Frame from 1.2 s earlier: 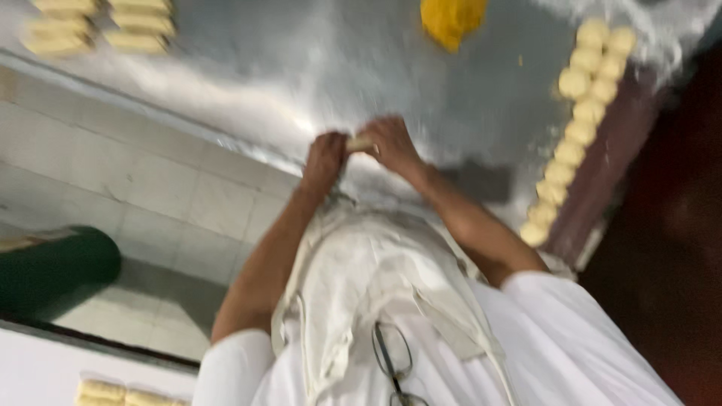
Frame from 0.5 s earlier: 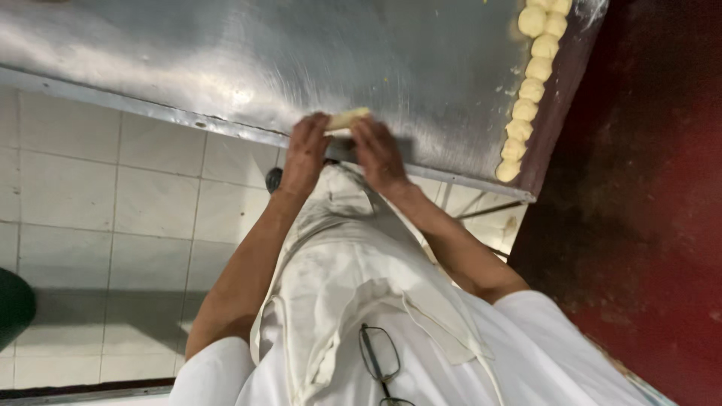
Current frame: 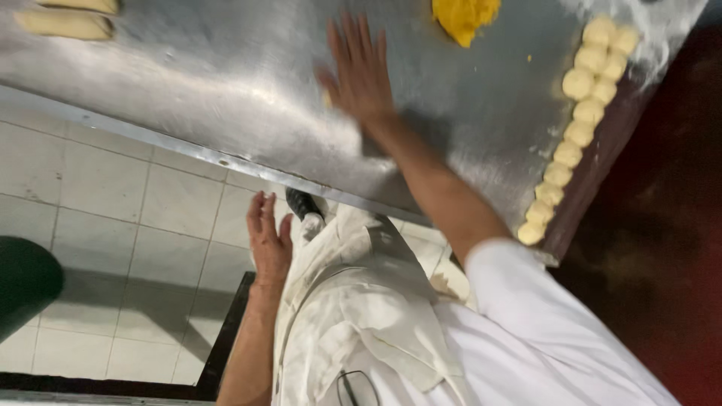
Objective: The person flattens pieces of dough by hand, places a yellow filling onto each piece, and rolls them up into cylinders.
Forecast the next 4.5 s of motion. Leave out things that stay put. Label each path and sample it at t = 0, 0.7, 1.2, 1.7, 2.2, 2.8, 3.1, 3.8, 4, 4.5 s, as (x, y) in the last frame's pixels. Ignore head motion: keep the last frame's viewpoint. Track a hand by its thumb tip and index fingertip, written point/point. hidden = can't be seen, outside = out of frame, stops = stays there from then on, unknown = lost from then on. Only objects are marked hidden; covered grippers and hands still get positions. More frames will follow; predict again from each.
rolled dough cylinder: (345, 98) (354, 186) (264, 159) (241, 116) (57, 98) stops
pale dough piece: (578, 85) (578, 85) (578, 85) (578, 85) (578, 85) (496, 187) (314, 143) (346, 129) (342, 132) (326, 133)
left hand: (289, 215)/(274, 194) (243, 267)/(231, 254) (191, 272)/(184, 262) (170, 191)/(160, 173) (253, 220)/(255, 204) (248, 226)/(249, 212) (238, 224)/(235, 210) (227, 259)/(222, 250) (232, 251)/(227, 240) (310, 180)/(307, 160)
right hand: (322, 79)/(335, 30) (349, 213)/(343, 184) (259, 180)/(261, 157) (236, 139)/(233, 107) (505, 125)/(549, 123) (482, 185)/(497, 174) (326, 154)/(331, 130) (302, 96)/(321, 46) (291, 94)/(306, 41) (276, 80)/(288, 34)

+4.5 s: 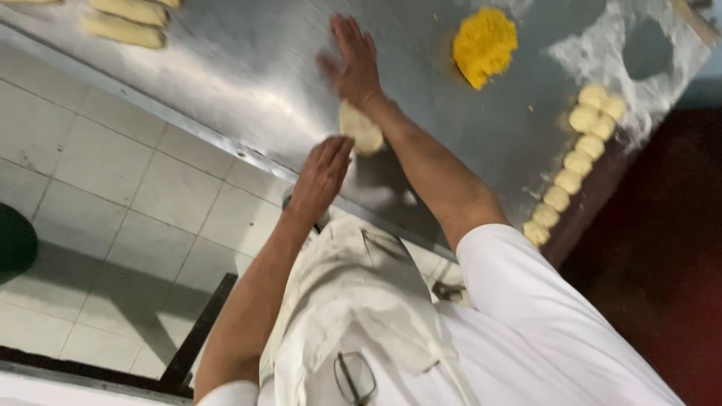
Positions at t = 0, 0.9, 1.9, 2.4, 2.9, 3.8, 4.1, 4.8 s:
pale dough piece: (360, 125) (344, 118) (344, 142) (344, 142) (337, 157) (336, 145) stops
small lump of yellow filling: hidden hidden (514, 62) (429, 129) (321, 150) (326, 130) (326, 131) (326, 138)
left hand: (348, 164)/(350, 143) (347, 182)/(350, 159) (319, 203)/(322, 189) (264, 181)/(258, 165) (319, 153)/(312, 128) (318, 140)/(312, 112) (315, 137)/(303, 108) (311, 148)/(310, 132)
right hand: (324, 65)/(342, 24) (361, 172)/(355, 158) (502, 67)/(510, 53) (439, 131)/(433, 126) (318, 136)/(318, 129) (347, 135)/(346, 114) (343, 134)/(344, 109) (347, 135)/(346, 124)

